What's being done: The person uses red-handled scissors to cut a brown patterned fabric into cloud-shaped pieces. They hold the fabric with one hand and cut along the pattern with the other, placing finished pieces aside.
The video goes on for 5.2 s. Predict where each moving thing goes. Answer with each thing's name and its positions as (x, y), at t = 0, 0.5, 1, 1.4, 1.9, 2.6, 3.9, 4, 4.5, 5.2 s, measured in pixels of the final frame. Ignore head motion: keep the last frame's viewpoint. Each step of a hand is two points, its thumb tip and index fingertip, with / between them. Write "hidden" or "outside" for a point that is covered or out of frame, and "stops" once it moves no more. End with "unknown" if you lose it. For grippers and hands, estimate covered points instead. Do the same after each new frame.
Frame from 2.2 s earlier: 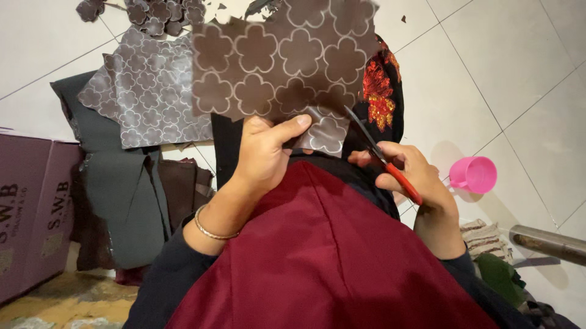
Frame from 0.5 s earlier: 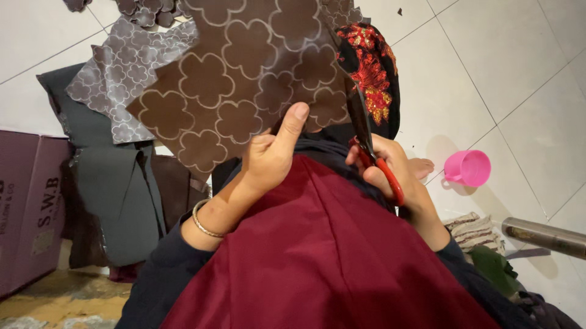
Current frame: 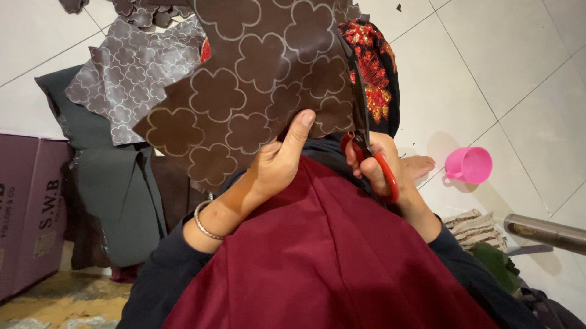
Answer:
red-handled scissors: (364, 144) (362, 145) (360, 149) (366, 146) (363, 145) (364, 156) (358, 161) stops
brown flower-patterned fabric sheet: (256, 80) (263, 86) (265, 88) (276, 89) (274, 85) (254, 69) (263, 77) (263, 78) (276, 84) (279, 87)
left hand: (307, 122)/(316, 112) (308, 126)/(315, 116) (311, 123)/(321, 119) (317, 126)/(328, 125) (312, 126)/(323, 120) (291, 118)/(306, 117) (319, 116)/(330, 114) (319, 116)/(329, 116) (330, 123)/(339, 138) (335, 127)/(344, 145)
right hand: (373, 167)/(356, 163) (370, 167)/(349, 161) (383, 172)/(342, 168) (393, 166)/(338, 162) (373, 162)/(335, 147) (361, 176)/(345, 153) (361, 188)/(354, 175) (363, 190)/(351, 174) (369, 190)/(348, 172) (374, 188)/(352, 175)

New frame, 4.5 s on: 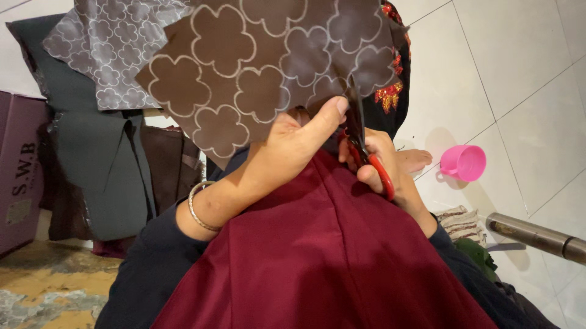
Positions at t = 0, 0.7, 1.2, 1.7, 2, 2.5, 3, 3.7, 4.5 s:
red-handled scissors: (362, 148) (364, 148) (364, 147) (366, 145) (365, 143) (365, 143) (367, 146) (367, 154) (385, 153)
brown flower-patterned fabric sheet: (286, 55) (289, 59) (290, 59) (295, 61) (295, 60) (298, 61) (297, 58) (274, 41) (288, 42)
left hand: (340, 105)/(347, 121) (346, 109)/(352, 129) (348, 107)/(355, 127) (351, 112)/(353, 144) (349, 113)/(357, 138) (347, 115)/(355, 136) (347, 120)/(354, 143) (320, 94)/(307, 130) (319, 90)/(319, 94)
right hand: (373, 179)/(349, 159) (379, 177)/(353, 162) (377, 174)/(354, 163) (380, 175)/(351, 161) (380, 175)/(354, 162) (376, 175)/(354, 164) (377, 175)/(350, 155) (382, 180)/(343, 152) (394, 187)/(376, 166)

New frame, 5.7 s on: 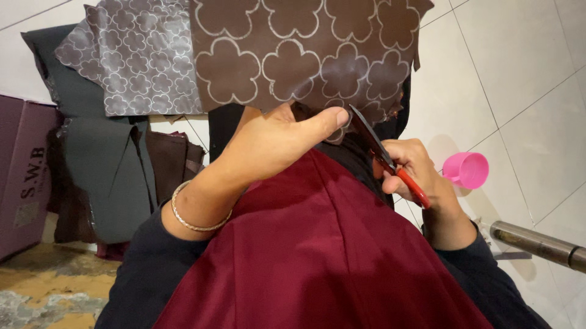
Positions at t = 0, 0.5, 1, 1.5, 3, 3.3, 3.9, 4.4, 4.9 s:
red-handled scissors: (387, 161) (386, 159) (384, 156) (387, 155) (394, 155) (394, 154) (383, 132) (364, 142) (371, 143)
brown flower-patterned fabric sheet: (311, 48) (313, 47) (314, 49) (324, 50) (339, 52) (341, 51) (386, 43) (391, 40) (402, 37)
left hand: (338, 113)/(341, 95) (344, 116)/(347, 109) (345, 118)/(348, 108) (348, 123)/(345, 81) (357, 125)/(360, 57) (352, 130)/(358, 68) (364, 80)/(344, 41) (342, 77)/(346, 47) (348, 83)/(350, 40)
right hand: (391, 191)/(385, 175) (388, 192)/(380, 171) (388, 188)/(386, 172) (391, 189)/(385, 168) (395, 185)/(395, 170) (396, 185)/(395, 168) (371, 156)/(371, 157) (349, 159)/(351, 152) (358, 166)/(360, 152)

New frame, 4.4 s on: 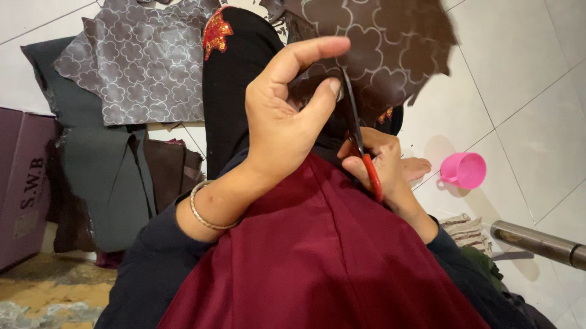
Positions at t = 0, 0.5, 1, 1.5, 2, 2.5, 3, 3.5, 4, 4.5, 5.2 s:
red-handled scissors: (359, 146) (366, 147) (366, 144) (370, 144) (372, 145) (373, 145) (375, 145) (378, 147) (374, 148) (379, 150) (389, 153)
brown flower-patterned fabric sheet: (380, 48) (390, 45) (381, 45) (386, 50) (387, 50) (389, 52) (395, 55) (400, 62) (397, 59) (406, 68) (419, 81)
left hand: (334, 84)/(337, 56) (340, 90)/(340, 48) (341, 89)/(339, 46) (344, 97)/(350, 49) (349, 102)/(353, 52) (349, 104)/(353, 54) (347, 104)/(351, 53) (347, 111)/(360, 61) (348, 108)/(356, 58) (342, 117)/(361, 64) (335, 119)/(363, 76)
right hand: (344, 163)/(347, 156) (353, 170)/(355, 156) (358, 167)/(352, 151) (373, 174)/(361, 158) (380, 174)/(359, 162) (382, 172)/(368, 165) (389, 174)/(362, 162) (389, 176)/(362, 149) (390, 179)/(363, 166) (393, 177)/(361, 149) (403, 180)/(381, 161)

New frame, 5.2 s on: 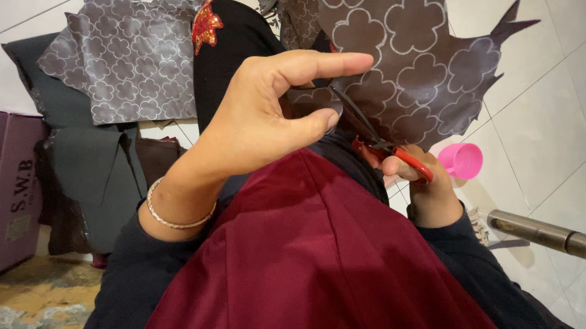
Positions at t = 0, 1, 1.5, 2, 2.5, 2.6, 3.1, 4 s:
red-handled scissors: (385, 146) (374, 147) (384, 148) (374, 149) (356, 149) stops
brown flower-patterned fabric sheet: (412, 73) (362, 63) (370, 61) (367, 54) (363, 52) (364, 52) (369, 56) (363, 64)
left hand: (328, 114)/(355, 68) (326, 94)/(339, 66) (321, 102)/(340, 69) (319, 98)/(334, 58) (324, 101)/(334, 59) (326, 102)/(333, 59) (330, 112)/(338, 64) (330, 114)/(338, 55)
right hand: (398, 174)/(376, 154) (377, 171)/(365, 168) (396, 173)/(371, 168) (379, 173)/(363, 166) (362, 173)/(350, 173) (360, 174)/(350, 174) (367, 174)/(350, 176) (368, 170)/(358, 177)

